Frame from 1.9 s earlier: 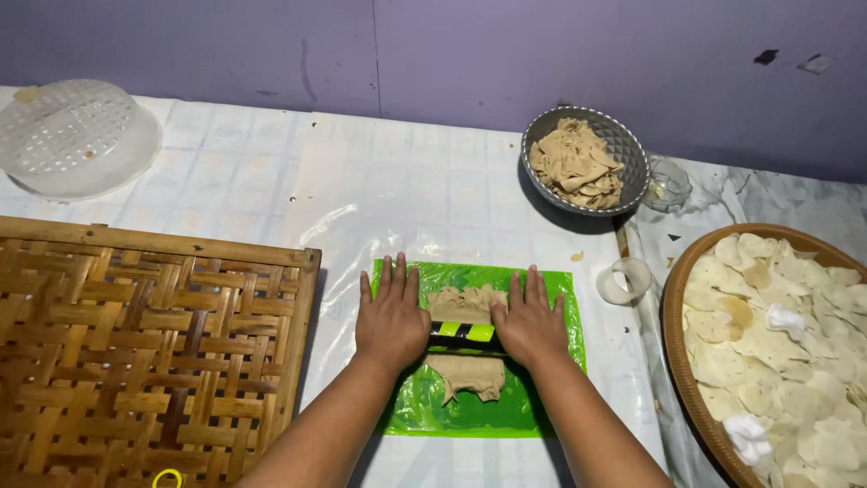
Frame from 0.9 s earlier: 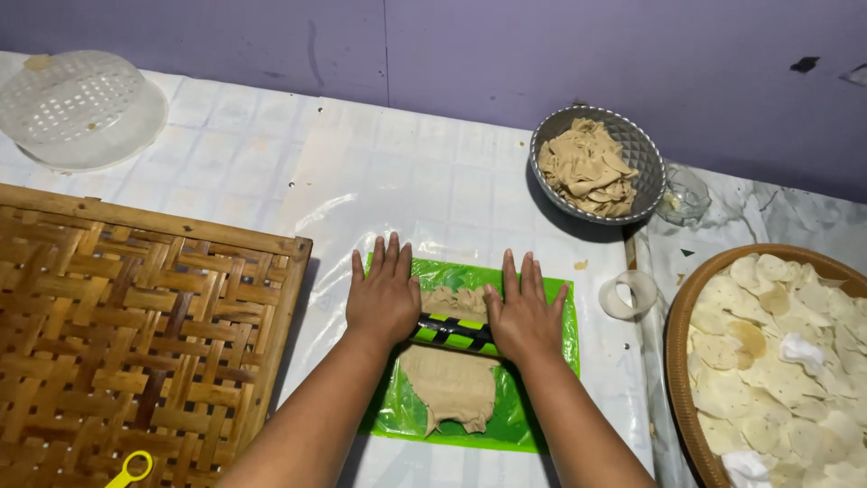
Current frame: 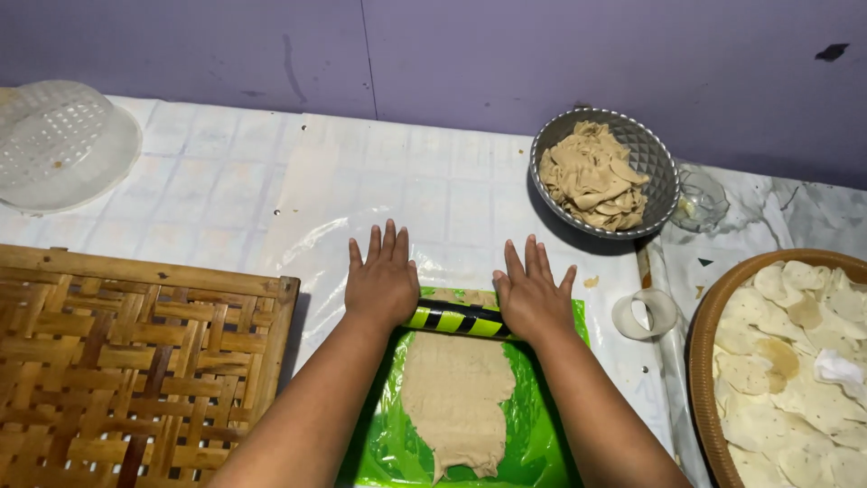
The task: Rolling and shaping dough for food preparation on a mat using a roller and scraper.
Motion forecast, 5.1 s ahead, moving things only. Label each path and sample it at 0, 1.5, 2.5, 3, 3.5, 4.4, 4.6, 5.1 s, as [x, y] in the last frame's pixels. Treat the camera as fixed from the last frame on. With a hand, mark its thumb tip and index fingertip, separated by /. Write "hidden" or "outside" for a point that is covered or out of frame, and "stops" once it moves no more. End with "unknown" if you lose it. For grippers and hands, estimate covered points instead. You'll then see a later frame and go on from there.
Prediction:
green and black striped rolling pin: [458, 320] [458, 403] [458, 421] [458, 460] outside [460, 381] [458, 354] [461, 300]
left hand: [411, 263]/[403, 234] [407, 357]/[405, 318] [406, 395]/[397, 349] [402, 419]/[402, 369] outside/[393, 455] [414, 376]/[391, 332] [417, 322]/[403, 286] [413, 230]/[397, 209]
right hand: [499, 269]/[511, 246] [496, 356]/[512, 329] [500, 398]/[522, 366] [507, 417]/[520, 380] outside/[529, 443] [494, 388]/[532, 349] [498, 334]/[521, 305] [501, 241]/[523, 238]

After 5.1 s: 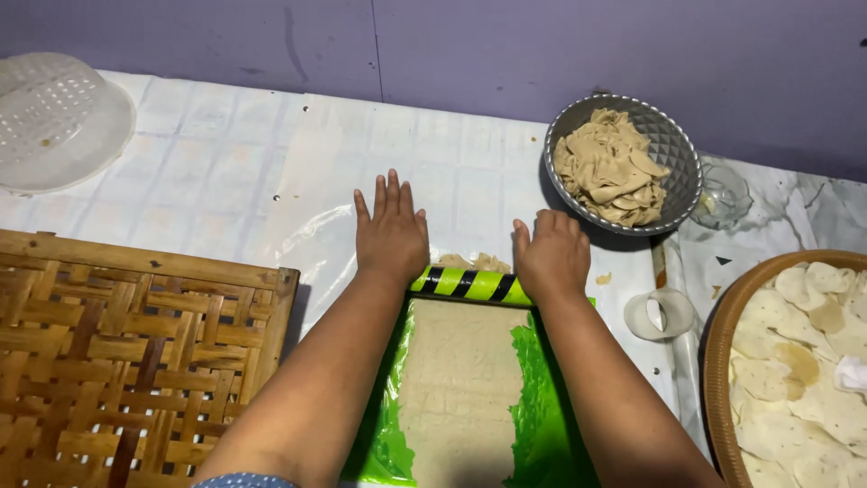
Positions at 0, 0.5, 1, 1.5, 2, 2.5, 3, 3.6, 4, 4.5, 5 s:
green and black striped rolling pin: [469, 286] [470, 274] [470, 325] [474, 270] [468, 369] [475, 396] [468, 433] [465, 479] [462, 485] outside outside
left hand: [421, 211]/[404, 188] [421, 212]/[423, 191] [428, 320]/[419, 286] [416, 213]/[407, 183] [422, 306]/[411, 258] [426, 354]/[416, 309] [413, 432]/[405, 382] [411, 466]/[406, 414] outside/[405, 481] outside/[419, 462] outside
right hand: [514, 225]/[537, 221] [519, 306]/[517, 269] [508, 329]/[536, 286] [510, 235]/[530, 246] [525, 402]/[522, 355] [523, 363]/[538, 327] [513, 445]/[539, 397] [509, 478]/[532, 424] outside/[519, 458] outside outside

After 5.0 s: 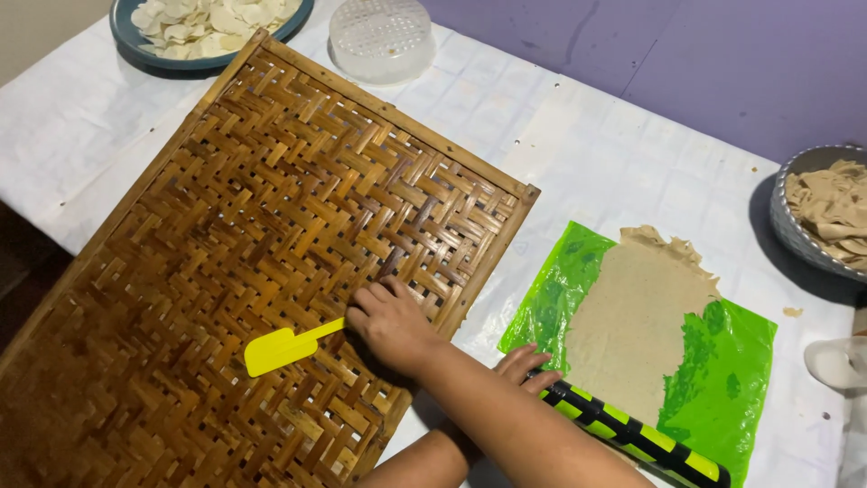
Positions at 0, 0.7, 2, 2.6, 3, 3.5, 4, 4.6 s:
green and black striped rolling pin: [626, 431] [607, 412] [525, 276] [516, 282] [520, 273] stops
yellow plastic spatula: [312, 336] [695, 329] [739, 455] [659, 248] [741, 294] [803, 416] [789, 426] [789, 426]
beige dough scrap: hidden hidden hidden [702, 213] [702, 213] [719, 244] [664, 304] [610, 272]
left hand: [545, 390]/[559, 375] [557, 403]/[571, 369] [519, 326]/[512, 282] [564, 306]/[566, 268] [624, 256]/[633, 227] [666, 251]/[658, 248] [621, 305]/[622, 309] [576, 312]/[589, 287]
right hand: [352, 324]/[357, 320] [716, 382]/[705, 370] outside/[765, 471] [666, 259]/[678, 259] [777, 302]/[757, 307] [804, 438]/[812, 451] [711, 386]/[740, 351] [579, 322]/[590, 288]

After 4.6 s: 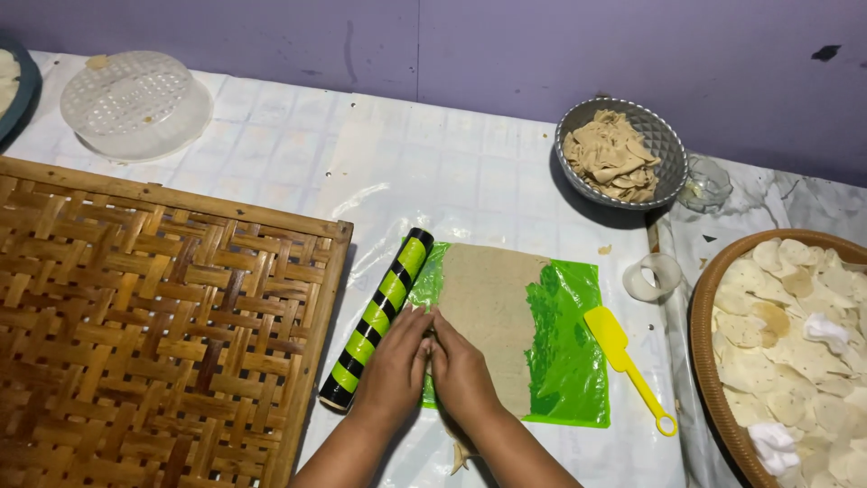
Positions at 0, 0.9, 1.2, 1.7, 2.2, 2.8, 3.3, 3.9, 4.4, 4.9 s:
green and black striped rolling pin: [378, 319] [377, 307] [407, 313] [451, 349] [444, 353] [443, 355] [447, 330] [450, 322] [445, 282] [446, 311]
beige dough scrap: [424, 312] [428, 339] [428, 339] [428, 339] [428, 339] [428, 339] [428, 339] [428, 339] hidden hidden
beige dough scrap: [459, 454] [571, 356] [571, 365] [570, 382] stops
left hand: [426, 344]/[431, 313] [395, 330]/[378, 290] [396, 354]/[383, 308] [409, 350]/[393, 310] [293, 429]/[288, 363] [377, 377]/[358, 329] [403, 295]/[392, 268] [408, 310]/[399, 280] [411, 228]/[402, 209] [412, 293]/[392, 254]
right hand: [434, 350]/[434, 311] [569, 389]/[575, 365] [530, 358]/[543, 309] [456, 369]/[473, 321] [452, 375]/[438, 332] [445, 376]/[437, 334] [442, 311]/[450, 278] [460, 335]/[475, 299] [461, 235]/[471, 222] [449, 321]/[489, 275]

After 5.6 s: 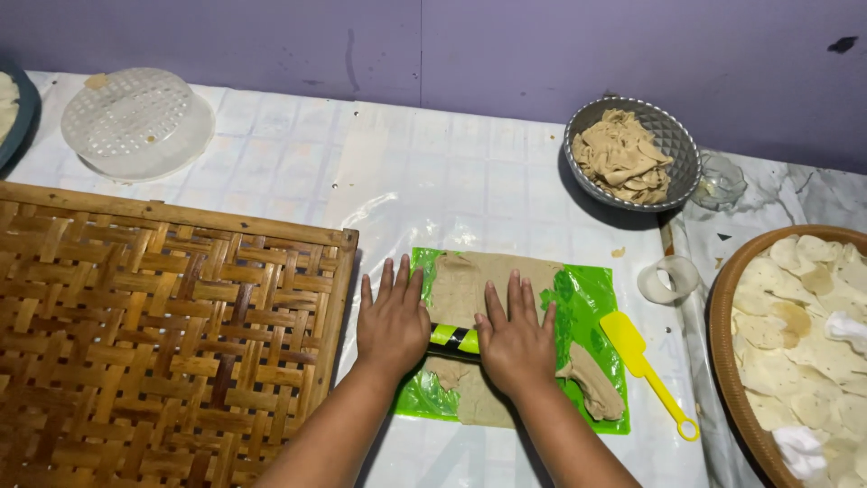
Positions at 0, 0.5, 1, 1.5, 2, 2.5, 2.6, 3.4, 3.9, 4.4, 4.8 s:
green and black striped rolling pin: [454, 340] [456, 358] [448, 418] [474, 308] [474, 255] [481, 247] [480, 251] [467, 258] [481, 253] [473, 225] [457, 455]
yellow plastic spatula: [646, 370] [646, 370] [646, 370] [646, 370] [646, 370] [646, 370] [646, 370] [646, 370] [646, 370] [639, 367] [645, 347]
left hand: [421, 303]/[419, 271] [424, 310]/[417, 276] [411, 433]/[405, 383] [439, 309]/[431, 270] [434, 219]/[431, 192] [447, 199]/[448, 179] [447, 232]/[450, 206] [446, 193]/[434, 182] [469, 282]/[470, 233] [456, 255]/[454, 219] [439, 481]/[450, 427]
right hand: [478, 313]/[489, 285] [485, 318]/[495, 290] [489, 442]/[484, 396] [491, 330]/[518, 291] [499, 219]/[510, 208] [510, 269]/[508, 239] [512, 282]/[512, 247] [483, 210]/[494, 197] [556, 260]/[559, 255] [641, 386]/[651, 378] [653, 366]/[653, 345]

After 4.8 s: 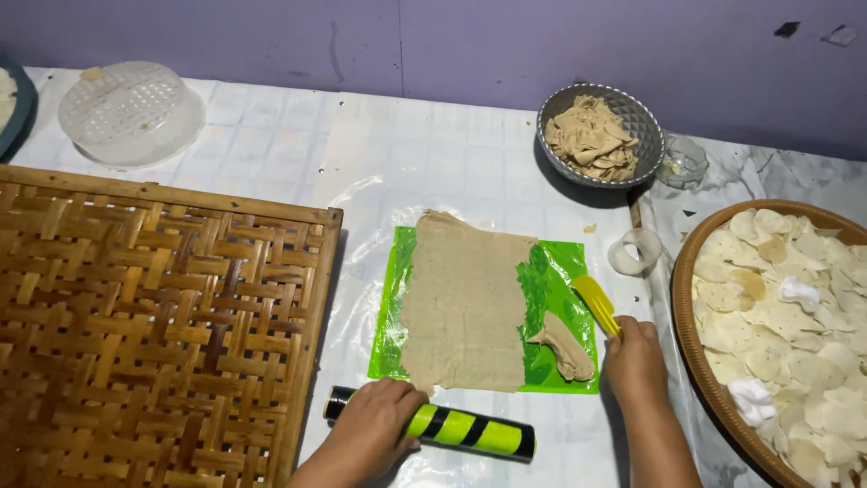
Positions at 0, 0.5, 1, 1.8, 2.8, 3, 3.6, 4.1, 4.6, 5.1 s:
green and black striped rolling pin: [431, 423] [440, 327] [437, 361] [440, 447] [448, 447] [449, 449] [445, 448] [451, 448] [450, 453] [448, 458]
yellow plastic spatula: [608, 323] [608, 330] [608, 330] [613, 333] [498, 399] [534, 378] [449, 222] [525, 234] [550, 242] [550, 242]
thin dough strip: hidden hidden hidden hidden hidden hidden hidden [442, 221] [436, 221] [443, 286]
left hand: [414, 448]/[424, 398] [434, 335]/[428, 311] [414, 335]/[403, 298] [437, 462]/[417, 424] [447, 457]/[422, 415] [449, 462]/[422, 423] [419, 444]/[427, 429] [418, 446]/[427, 429] [423, 447]/[427, 434] [434, 468]/[431, 437]
right hand: [617, 341]/[617, 322] [465, 337]/[469, 310] [458, 343]/[477, 307] [612, 329]/[623, 326] [484, 400]/[482, 396] [522, 378]/[523, 377] [439, 228]/[442, 223] [521, 238]/[520, 239] [449, 229]/[449, 213] [456, 294]/[456, 285]

